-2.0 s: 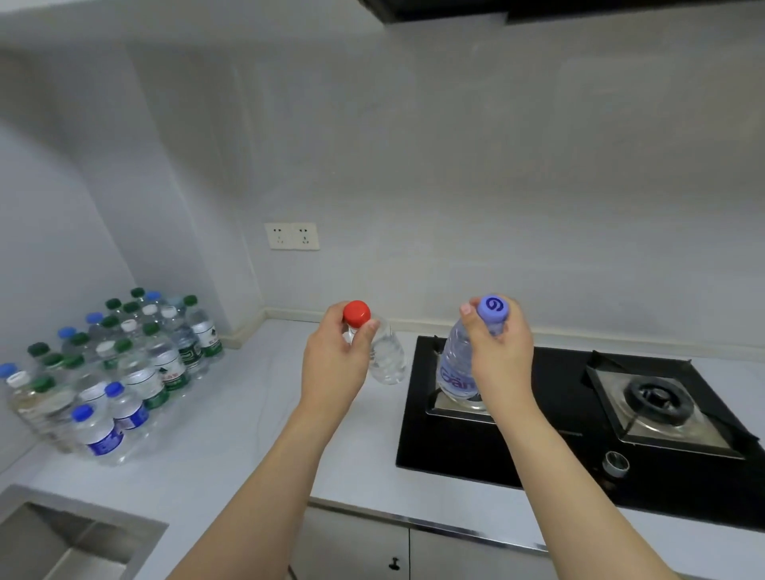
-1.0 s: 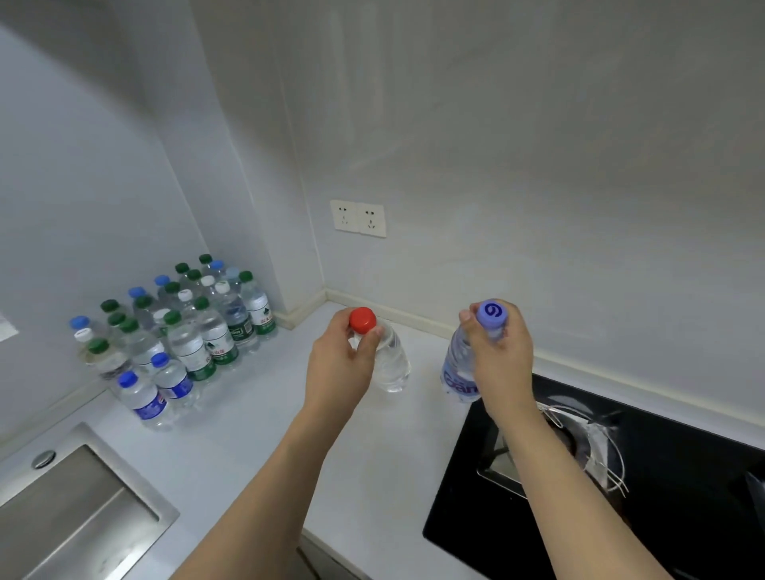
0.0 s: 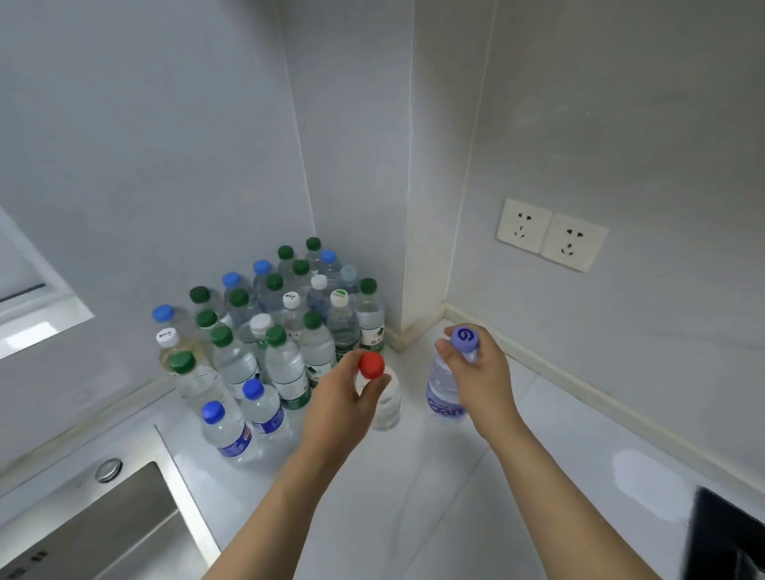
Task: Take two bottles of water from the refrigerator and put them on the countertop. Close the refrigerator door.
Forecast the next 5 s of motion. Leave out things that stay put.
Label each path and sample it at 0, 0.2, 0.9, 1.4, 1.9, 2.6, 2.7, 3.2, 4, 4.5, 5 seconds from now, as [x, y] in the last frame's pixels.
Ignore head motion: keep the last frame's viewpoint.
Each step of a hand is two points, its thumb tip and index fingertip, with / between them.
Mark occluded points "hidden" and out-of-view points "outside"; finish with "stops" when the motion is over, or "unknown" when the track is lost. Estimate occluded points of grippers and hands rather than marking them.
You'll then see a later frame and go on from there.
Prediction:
clear water bottle with red cap: [380, 393] [357, 397] [352, 382] [357, 378] [357, 367] [354, 377] stops
purple-tinted water bottle with purple cap: [451, 377] [417, 373] [381, 354] stops
left hand: [385, 374]/[375, 363] [361, 377]/[355, 366] [356, 360]/[352, 352] [360, 362]/[352, 349] [358, 356]/[353, 343] [500, 402]/[508, 364] [567, 412]/[577, 371] outside unknown
right hand: [440, 341]/[447, 337] [400, 342]/[407, 341] [366, 328]/[373, 321] [364, 328]/[372, 319] [387, 338]/[400, 322] [629, 435]/[652, 394] [709, 475]/[735, 430] outside unknown

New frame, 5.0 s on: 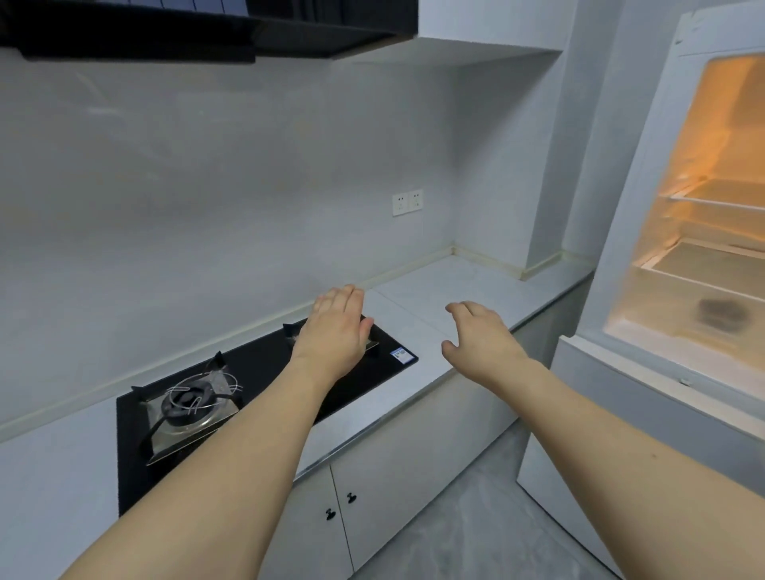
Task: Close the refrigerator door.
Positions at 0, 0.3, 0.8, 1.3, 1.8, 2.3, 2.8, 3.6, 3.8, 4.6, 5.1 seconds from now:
left hand: [368, 317]/[359, 294] [429, 365]/[412, 332] [536, 410]/[511, 365] outside/[759, 505] outside unknown
right hand: [449, 337]/[450, 302] [553, 389]/[539, 343] [725, 432]/[692, 363] outside outside unknown

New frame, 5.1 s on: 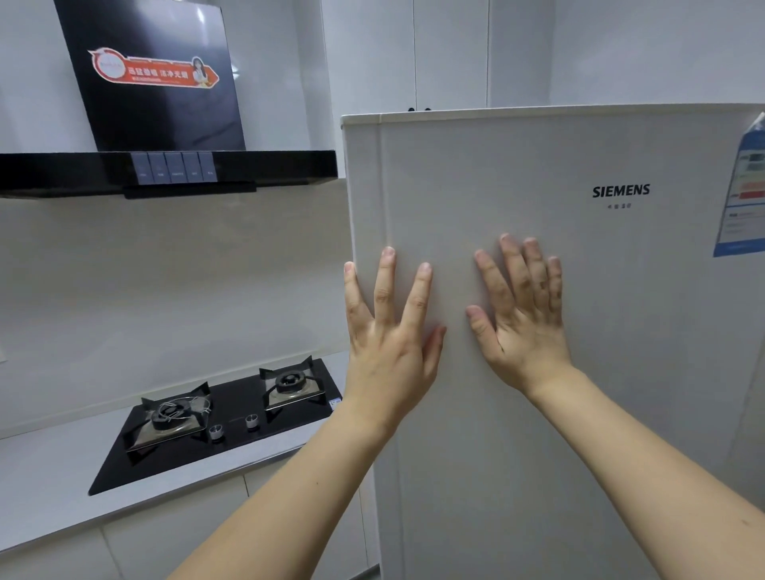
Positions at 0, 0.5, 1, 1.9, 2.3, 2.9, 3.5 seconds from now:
white Siemens refrigerator door: [556, 347] [549, 334] [542, 312] [570, 296] [593, 297] [617, 294] [632, 286]
left hand: [438, 319]/[421, 264] [422, 297]/[408, 253] [419, 277]/[408, 244] [455, 255]/[442, 230] [471, 248]/[461, 227] [491, 246]/[482, 225] [505, 240]/[495, 221]
right hand: [472, 302]/[485, 248] [453, 289]/[459, 244] [455, 279]/[454, 241] [475, 259]/[479, 229] [494, 255]/[495, 228] [510, 251]/[512, 225] [523, 251]/[521, 223]

